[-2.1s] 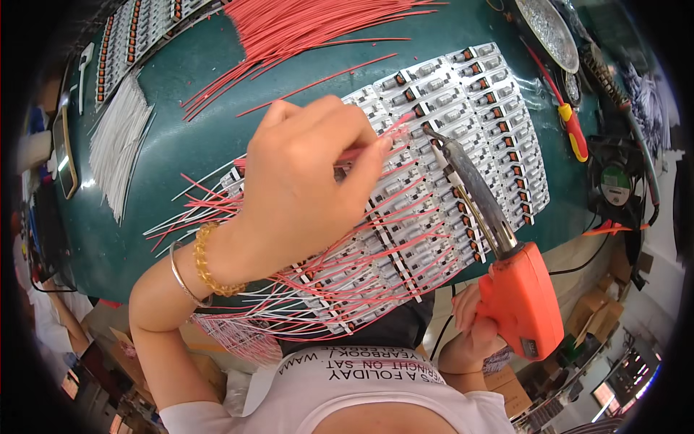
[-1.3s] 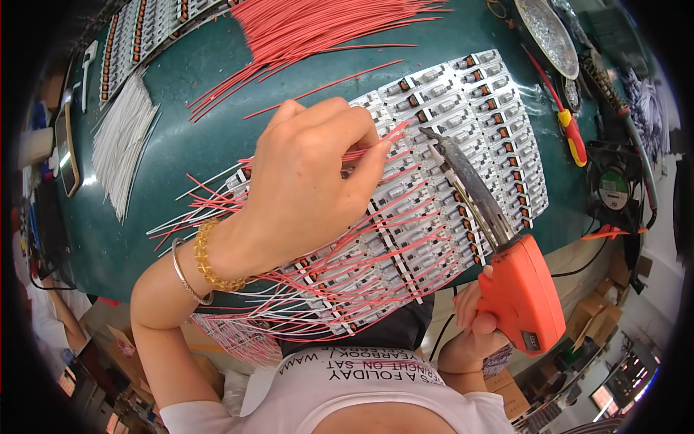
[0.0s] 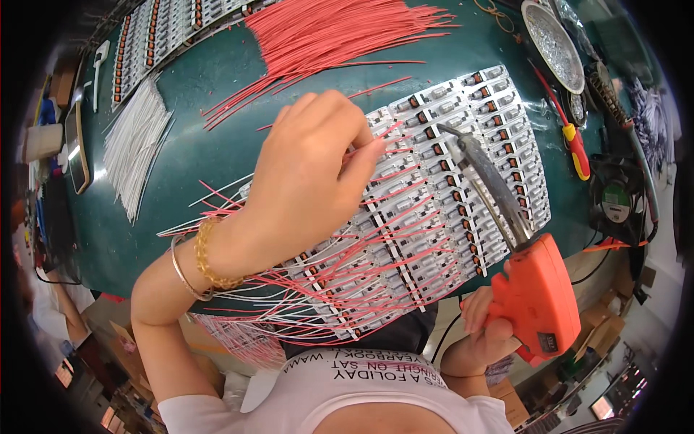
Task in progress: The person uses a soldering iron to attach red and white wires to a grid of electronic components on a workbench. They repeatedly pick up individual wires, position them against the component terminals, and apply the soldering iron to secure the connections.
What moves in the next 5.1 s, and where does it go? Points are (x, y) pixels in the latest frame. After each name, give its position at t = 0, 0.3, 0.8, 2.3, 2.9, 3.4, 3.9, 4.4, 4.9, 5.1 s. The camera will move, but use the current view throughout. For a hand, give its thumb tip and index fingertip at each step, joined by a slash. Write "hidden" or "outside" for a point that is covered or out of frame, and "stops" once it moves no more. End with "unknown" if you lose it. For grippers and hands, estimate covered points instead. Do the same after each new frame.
orange soldering gun: (534, 264) (522, 252) (527, 262) (518, 237) (550, 247) (547, 247) (548, 245) (518, 211) (522, 215) (525, 221)
small bunch of red wires: (378, 139) (373, 137) (376, 137) (377, 117) hidden hidden hidden hidden hidden hidden
small bunch of white wires: hidden hidden hidden hidden hidden (147, 98) (350, 102) (360, 109) stops
left hand: (361, 140)/(349, 143) (361, 144)/(352, 148) (360, 144)/(351, 148) (376, 125)/(353, 133) (232, 71)/(223, 62) (144, 107)/(140, 106) (339, 106)/(327, 106) (358, 119)/(341, 121) stops
right hand: (498, 330)/(505, 260) (489, 323)/(488, 264) (498, 337)/(504, 269) (488, 312)/(497, 250) (525, 308)/(522, 252) (517, 307)/(517, 253) (513, 319)/(516, 248) (490, 293)/(497, 242) (491, 299)/(499, 248) (496, 301)/(502, 244)

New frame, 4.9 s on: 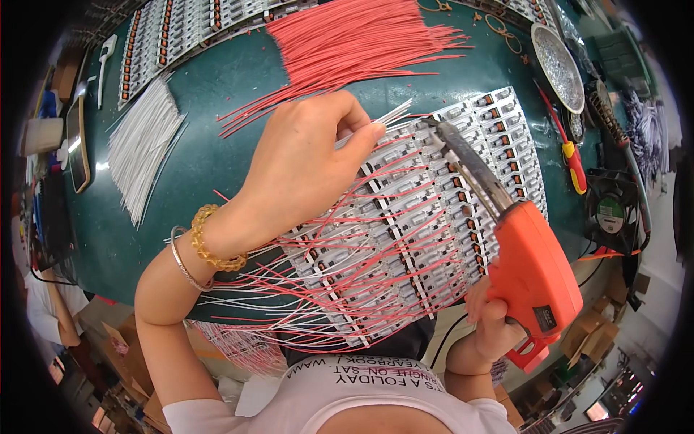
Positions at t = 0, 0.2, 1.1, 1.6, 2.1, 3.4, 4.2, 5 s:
orange soldering gun: (523, 228) (526, 233) (515, 246) (529, 259) (508, 259) (505, 272) (521, 285) (505, 287)
small bunch of white wires: (380, 123) (379, 122) (385, 140) (387, 139) (391, 160) (400, 168) (402, 165) (411, 190)
left hand: (377, 132)/(359, 133) (376, 132)/(358, 133) (372, 152)/(354, 147) (378, 157)/(359, 152) (381, 167)/(362, 165) (395, 180)/(381, 184) (397, 173)/(385, 177) (402, 200)/(388, 207)
right hand: (495, 305)/(500, 258) (500, 308)/(503, 254) (474, 315)/(498, 270) (499, 326)/(501, 267) (469, 323)/(485, 280) (472, 337)/(475, 297) (496, 347)/(497, 285) (469, 336)/(473, 313)

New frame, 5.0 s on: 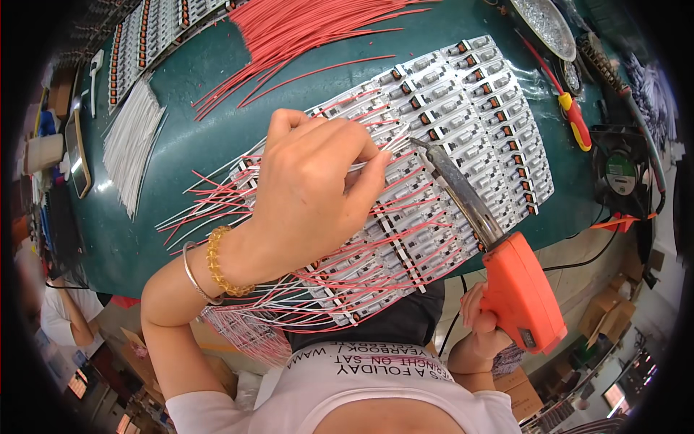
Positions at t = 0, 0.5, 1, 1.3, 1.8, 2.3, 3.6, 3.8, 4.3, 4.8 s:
orange soldering gun: (510, 258) (525, 268) (510, 273) (518, 279) (518, 279) (533, 287) (512, 283) (509, 278) (508, 279) (515, 285)
small bunch of white wires: (385, 150) (386, 148) (392, 162) (394, 164) (393, 163) (398, 158) (401, 177) stops
left hand: (378, 162)/(361, 169) (378, 158)/(362, 168) (382, 169)/(372, 177) (381, 168)/(373, 178) (382, 168)/(372, 179) (376, 169)/(371, 171) (388, 181)/(382, 194) stops
right hand: (471, 314)/(477, 288) (497, 333)/(493, 266) (468, 318)/(477, 297) (483, 333)/(471, 312) (487, 327)/(477, 309) (504, 347)/(501, 277) (478, 331)/(486, 292) (475, 339)/(488, 282) (467, 339)/(479, 300) (481, 344)/(489, 284)

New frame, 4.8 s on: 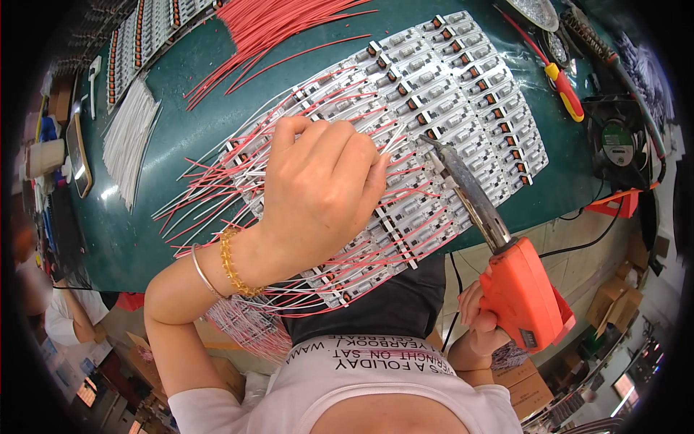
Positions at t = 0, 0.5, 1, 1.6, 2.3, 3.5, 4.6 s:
orange soldering gun: (515, 263) (526, 276) (516, 278) (525, 292) (516, 290) (516, 297) (544, 271)
small bunch of white wires: (385, 151) (394, 163) (396, 166) (397, 184) (398, 185) (414, 193) hidden
left hand: (372, 157)/(366, 169) (376, 167)/(372, 169) (381, 173)/(377, 173) (380, 192)/(381, 193) (380, 195)/(380, 194) (392, 198)/(390, 203) (140, 122)/(137, 125)
right hand: (482, 325)/(489, 264) (495, 341)/(493, 266) (477, 332)/(471, 318) (488, 352)/(482, 312) (477, 343)/(472, 334) (471, 351)/(475, 330) (516, 329)/(515, 269)

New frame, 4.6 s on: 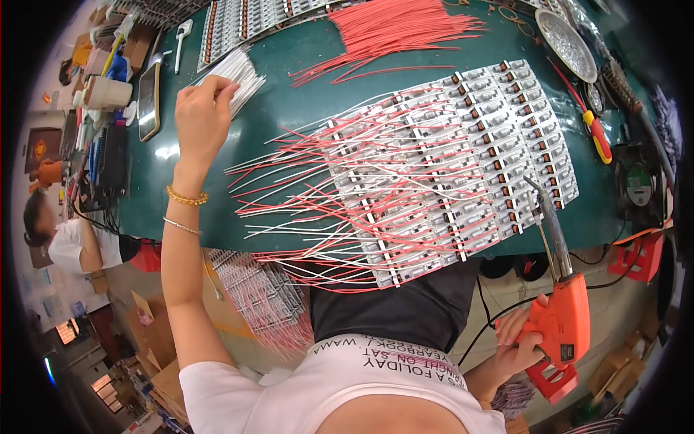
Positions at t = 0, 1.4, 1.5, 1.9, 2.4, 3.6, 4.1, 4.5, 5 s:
orange soldering gun: (566, 291) (563, 307) (562, 310) (539, 324) (545, 327) (531, 333) (546, 333) (551, 334) (531, 342)
small bunch of white wires: (232, 85) (395, 188) (419, 207) (431, 214) (428, 215) (431, 225) (433, 225) (436, 230) (439, 233)
left hand: (233, 87)/(228, 88) (388, 149)/(386, 148) (410, 175)/(410, 172) (465, 211)/(461, 210) (466, 213)/(463, 213) (471, 228)/(473, 229) (470, 226)/(472, 228) (474, 236)/(477, 233) (476, 231)/(478, 231)
right hand: (536, 342)/(541, 290) (532, 356)/(536, 297) (529, 360)/(534, 298) (506, 372)/(506, 329) (499, 373)/(517, 323) (500, 367)/(485, 364) (504, 379)/(519, 320) (511, 381)/(524, 318) (498, 371)/(488, 371)

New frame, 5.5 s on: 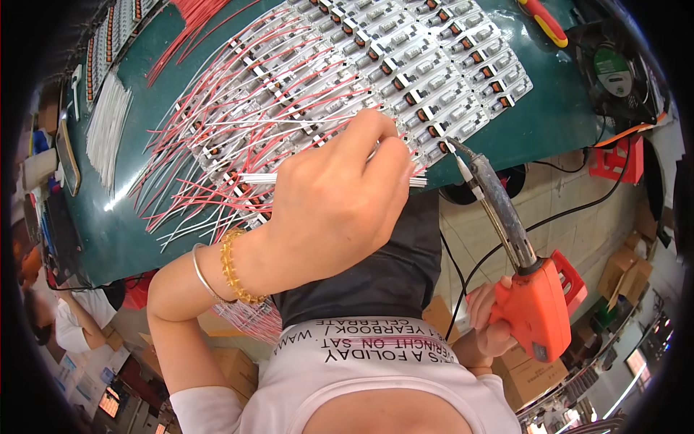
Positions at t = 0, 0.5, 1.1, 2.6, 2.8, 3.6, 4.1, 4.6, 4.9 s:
orange soldering gun: (535, 281) (543, 267) (578, 219) (516, 48) (532, 41) (522, 61) (536, 64) (533, 80) (527, 80)
small bunch of white wires: (336, 180) (341, 176) outside outside outside outside outside (338, 2) outside
left hand: (394, 165)/(395, 162) (378, 185)/(389, 171) outside outside outside outside outside outside outside
right hand: (496, 340)/(499, 263) (511, 326)/(510, 251) (538, 291)/(540, 200) (503, 120)/(514, 92) (530, 105)/(523, 83) (520, 131)/(518, 111) (535, 134)/(521, 103) (528, 151)/(520, 119) (522, 148)/(517, 120)

